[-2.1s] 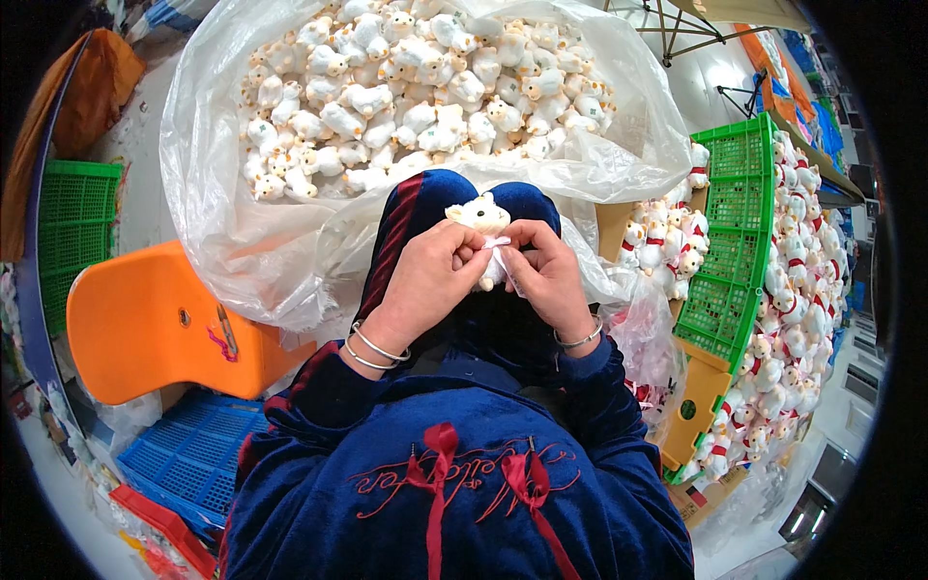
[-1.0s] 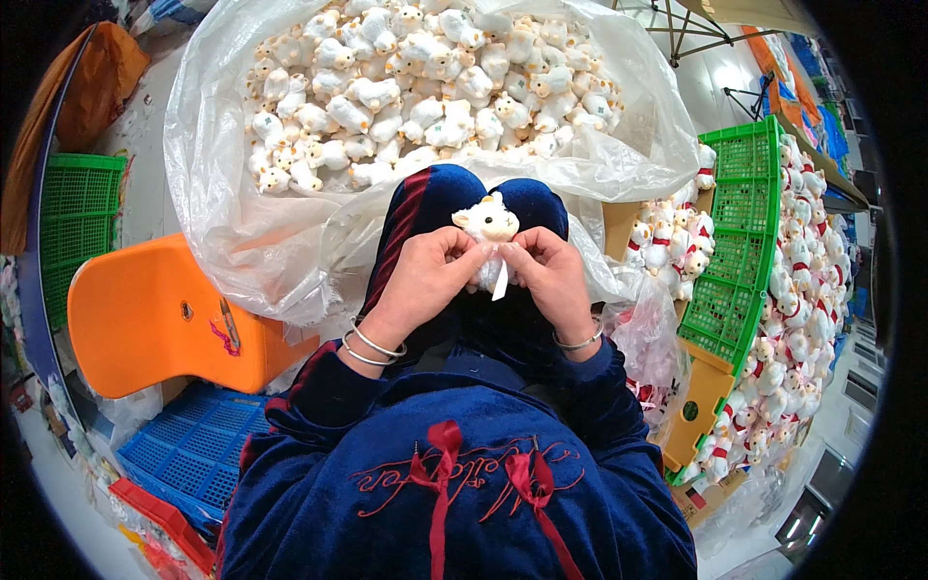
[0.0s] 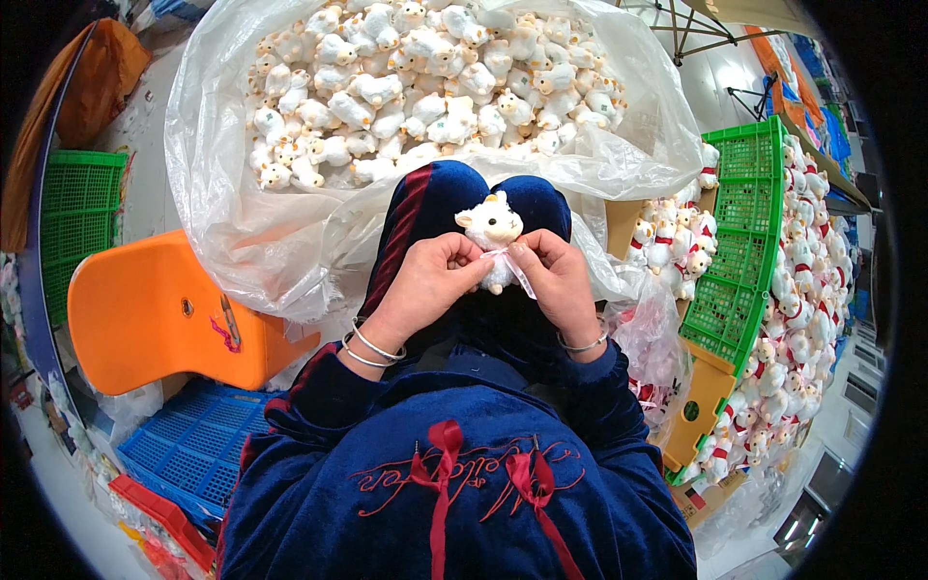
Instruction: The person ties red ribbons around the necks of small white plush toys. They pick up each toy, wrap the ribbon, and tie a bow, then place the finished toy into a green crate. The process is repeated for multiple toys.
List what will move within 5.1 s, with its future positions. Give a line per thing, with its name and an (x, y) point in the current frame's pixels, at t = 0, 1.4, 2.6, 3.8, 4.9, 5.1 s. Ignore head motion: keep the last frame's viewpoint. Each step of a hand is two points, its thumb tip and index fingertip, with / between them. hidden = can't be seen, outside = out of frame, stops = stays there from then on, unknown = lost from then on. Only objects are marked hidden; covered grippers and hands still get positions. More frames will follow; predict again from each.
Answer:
white plush toy: (494, 239) (506, 232) (506, 225) (499, 234) stops
red ribbon scarf with pale ties: (499, 254) (511, 247) (516, 244) (502, 245) (503, 254) (499, 253)
left hand: (491, 264)/(480, 267) (503, 250)/(498, 254) (520, 247)/(498, 247) (494, 243)/(491, 249) (496, 253)/(478, 258) (483, 248)/(477, 258)
right hand: (515, 245)/(508, 254) (525, 247)/(528, 248) (531, 238)/(532, 238) (516, 235)/(523, 243) (516, 244)/(507, 257) (523, 241)/(513, 254)

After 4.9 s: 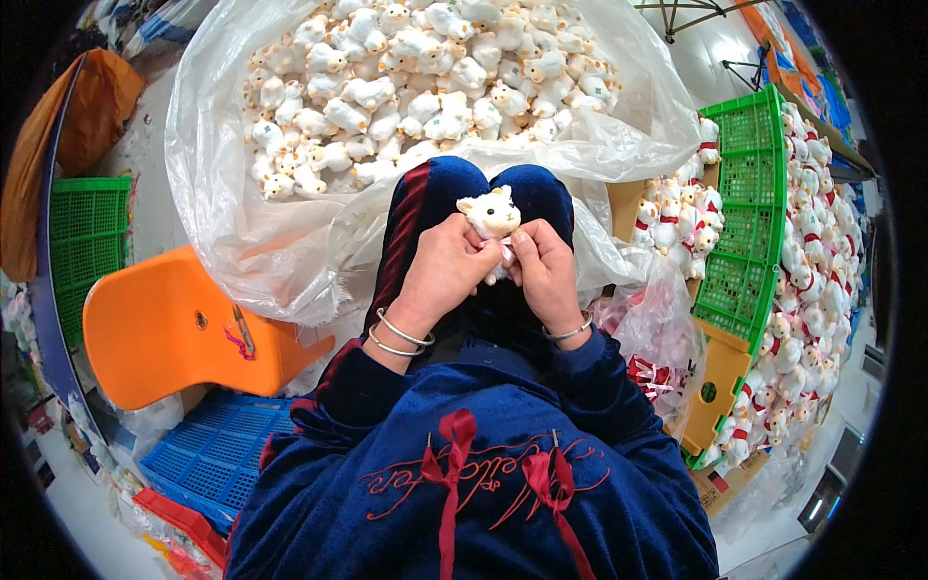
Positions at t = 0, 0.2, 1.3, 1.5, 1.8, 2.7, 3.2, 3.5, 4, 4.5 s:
white plush toy: (494, 229) (496, 231) (494, 229) (496, 229) (496, 229) (496, 227) (496, 226) (494, 229) (552, 220) hidden
red ribbon scarf with pale ties: (503, 244) (499, 243) (497, 236) (499, 238) (501, 238) (499, 238) (499, 232) (497, 236) (544, 238) hidden
left hand: (496, 243)/(478, 250) (482, 239)/(478, 250) (481, 236)/(478, 247) (482, 245)/(474, 256) (481, 246)/(477, 256) (490, 255)/(480, 266) (492, 230)/(480, 240) (487, 236)/(476, 247) (484, 241)/(484, 237) (438, 224)/(443, 230)
right hand: (515, 232)/(508, 246) (522, 229)/(513, 243) (528, 224)/(519, 239) (556, 224)/(544, 236) (535, 231)/(529, 227) (514, 233)/(511, 233) (516, 226)/(515, 234) (514, 237)/(517, 238) (545, 241)/(582, 201) (620, 251)/(626, 243)

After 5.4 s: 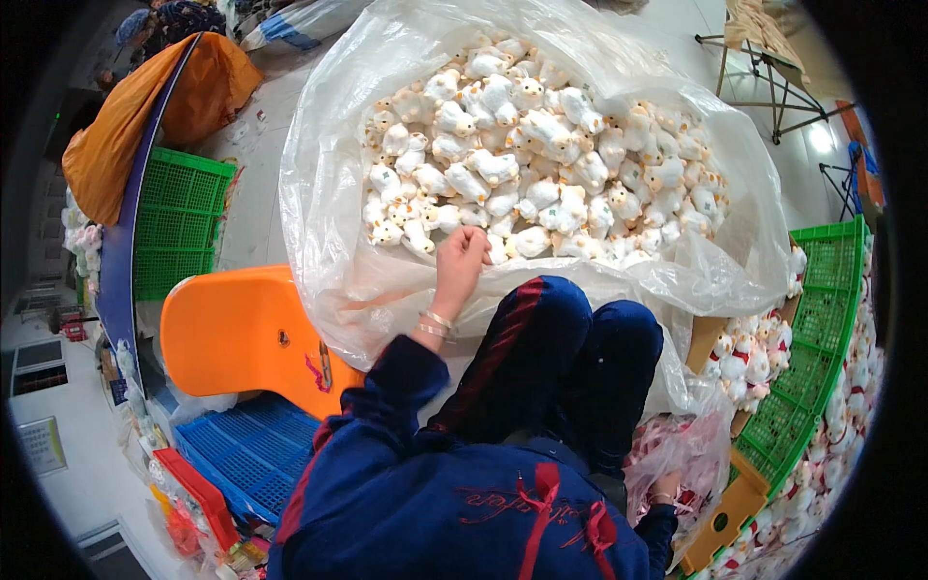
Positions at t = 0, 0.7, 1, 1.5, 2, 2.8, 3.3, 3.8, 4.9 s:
white plush toy: hidden hidden (491, 273) (545, 236) (572, 379) (568, 425) (568, 425) (568, 425) (566, 402)
red ribbon scarf with pale ties: hidden hidden hidden (741, 386) (649, 355) (630, 395) (618, 357) (597, 353) (570, 381)
left hand: (484, 237)/(487, 241) (491, 278)/(487, 257) (489, 286)/(483, 260) (530, 254)/(535, 234) (557, 358)/(561, 340) (626, 414)/(635, 397) (614, 370)/(615, 378) (562, 322)/(557, 322) (539, 386)/(548, 384)
right hand: (656, 467)/(662, 471) (666, 358)/(670, 360) (719, 339)/(718, 340) (760, 390)/(747, 379) (576, 384)/(578, 354) (781, 371)/(738, 380) (722, 361)/(731, 349) (624, 366)/(622, 356) (593, 394)/(594, 390)

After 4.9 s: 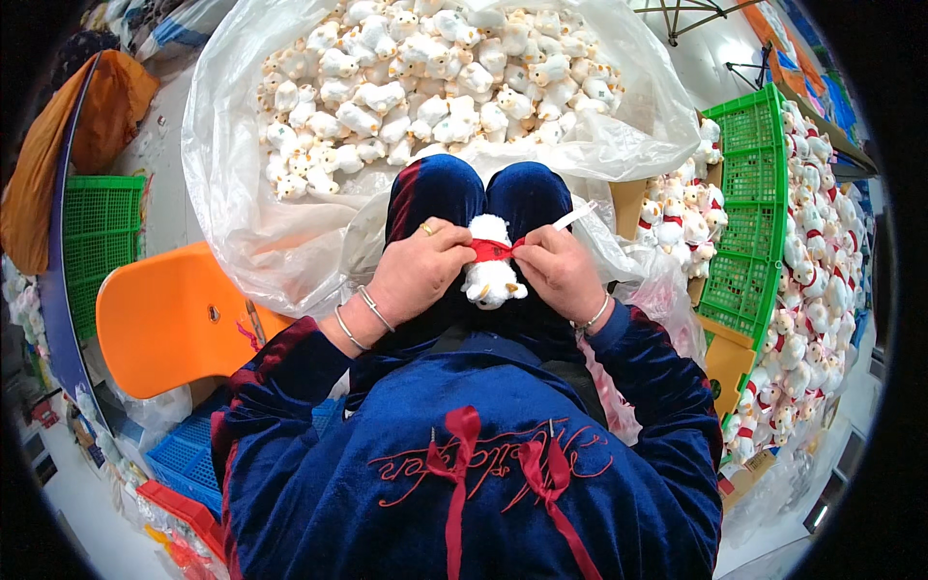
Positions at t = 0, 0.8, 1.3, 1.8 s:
white plush toy: (490, 262) (492, 263) (505, 249) (496, 235)
red ribbon scarf with pale ties: (492, 251) (495, 256) (482, 245) (527, 238)
left hand: (460, 263)/(468, 258) (464, 272)/(472, 268) (482, 275)/(484, 244) (480, 236)/(478, 231)
right hand: (521, 262)/(521, 256) (526, 272)/(518, 264) (517, 276)/(521, 251) (507, 240)/(526, 239)

